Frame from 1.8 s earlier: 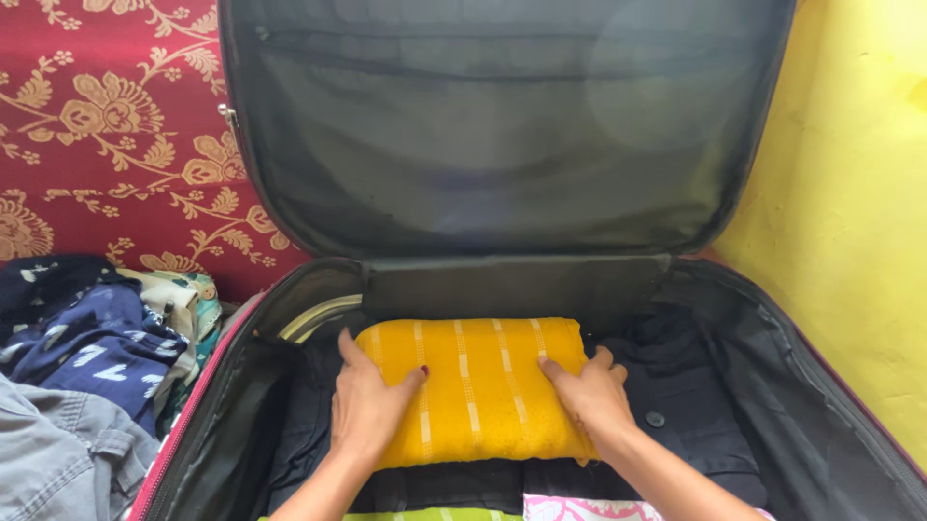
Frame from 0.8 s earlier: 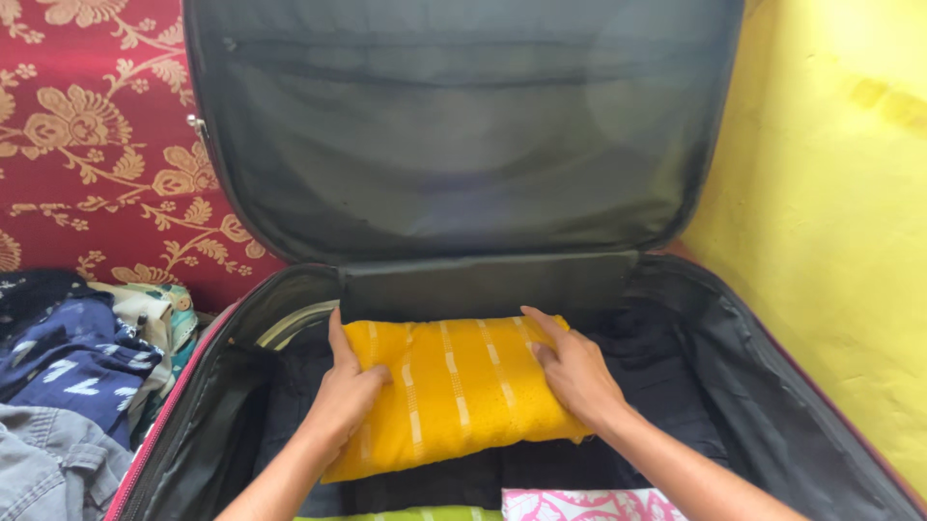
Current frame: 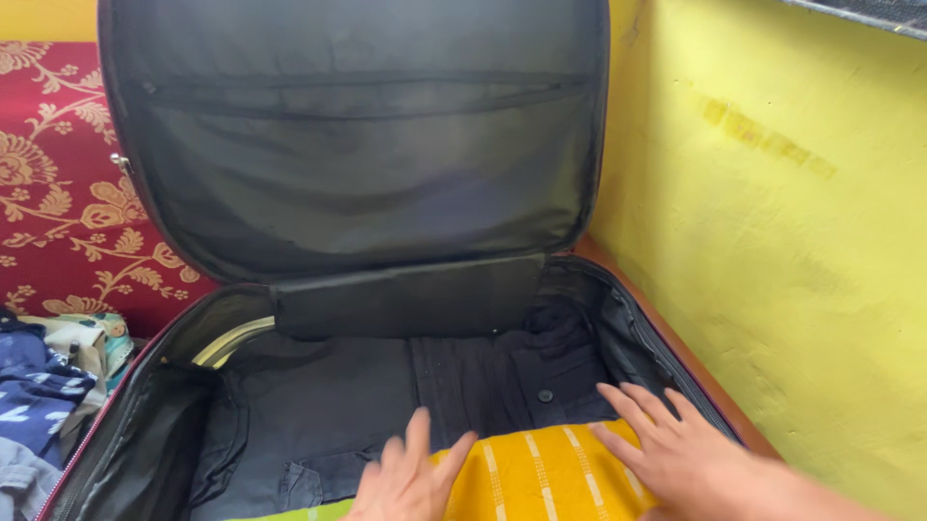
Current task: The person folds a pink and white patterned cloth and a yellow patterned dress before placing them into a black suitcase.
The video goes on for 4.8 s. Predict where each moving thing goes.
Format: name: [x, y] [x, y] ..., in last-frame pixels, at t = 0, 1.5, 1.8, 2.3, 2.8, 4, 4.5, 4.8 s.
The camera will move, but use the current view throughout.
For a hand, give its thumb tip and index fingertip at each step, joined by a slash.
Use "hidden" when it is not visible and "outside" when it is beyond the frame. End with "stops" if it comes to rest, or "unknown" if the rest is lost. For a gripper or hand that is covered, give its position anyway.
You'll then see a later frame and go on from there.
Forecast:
navy dress with white pattern: [32, 388] [32, 388] [32, 388] [24, 365] outside [429, 141] [302, 318] [332, 342]
left hand: [433, 478]/[464, 437] outside outside outside outside unknown
right hand: [654, 507]/[602, 430] [34, 432]/[51, 360] outside outside outside unknown

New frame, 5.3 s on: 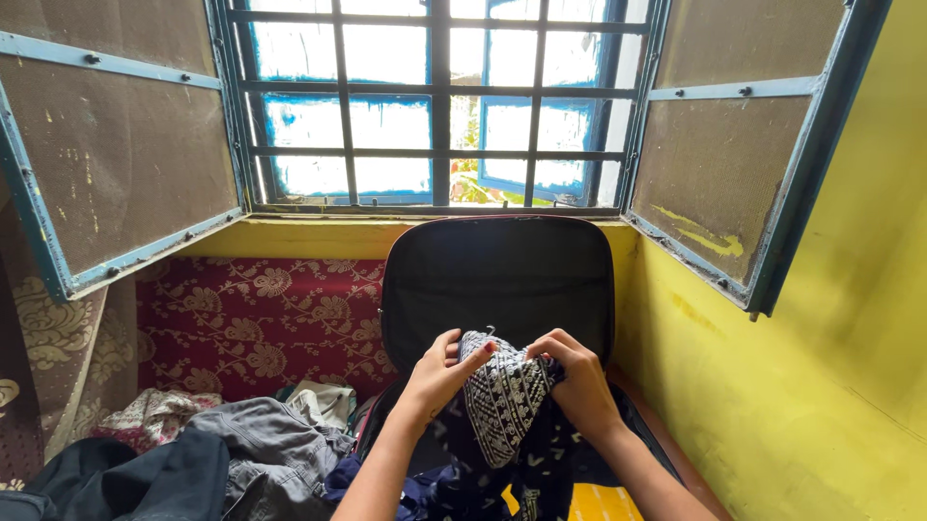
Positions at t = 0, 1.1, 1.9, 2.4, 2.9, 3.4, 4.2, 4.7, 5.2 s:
navy dress with white pattern: [500, 434] [503, 464] [486, 483] [482, 487] [481, 492] [502, 491] [509, 473] [511, 468] [511, 440]
left hand: [489, 352]/[453, 335] [476, 393]/[475, 375] [406, 393]/[406, 374] [406, 367]/[398, 365] [417, 349]/[408, 353] [420, 469]/[420, 446] [436, 432]/[430, 421] [448, 402]/[443, 397] [398, 344]/[406, 336]
right hand: [544, 372]/[531, 354] [522, 417]/[545, 402] [616, 435]/[615, 417] [583, 404]/[583, 389] [610, 471]/[599, 455] [608, 386]/[617, 390] [607, 369]/[615, 358] [619, 363]/[622, 356] [633, 351]/[632, 341]

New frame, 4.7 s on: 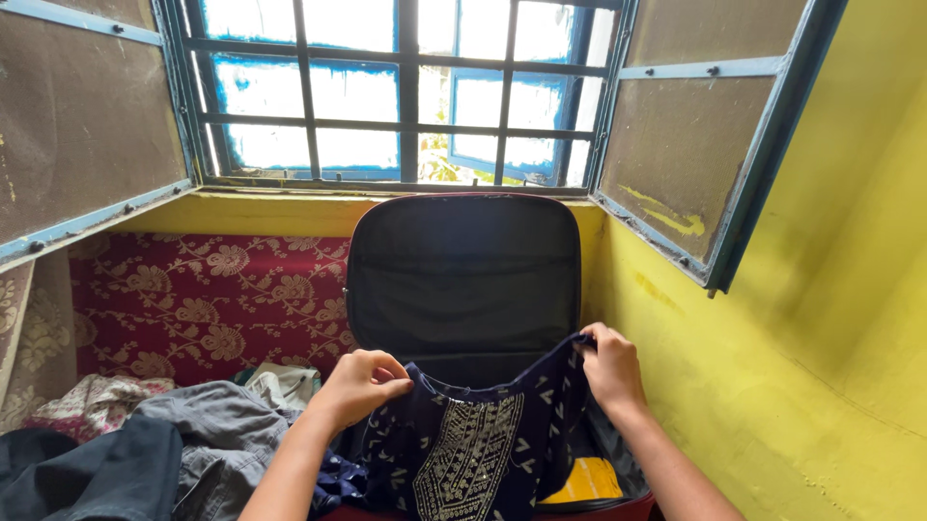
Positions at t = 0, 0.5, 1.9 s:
navy dress with white pattern: [471, 446] [469, 417] [462, 417]
left hand: [409, 381]/[404, 377] [356, 323]/[365, 315] [366, 323]/[361, 324]
right hand: [580, 340]/[583, 333] [593, 327]/[593, 318] [580, 321]/[582, 315]

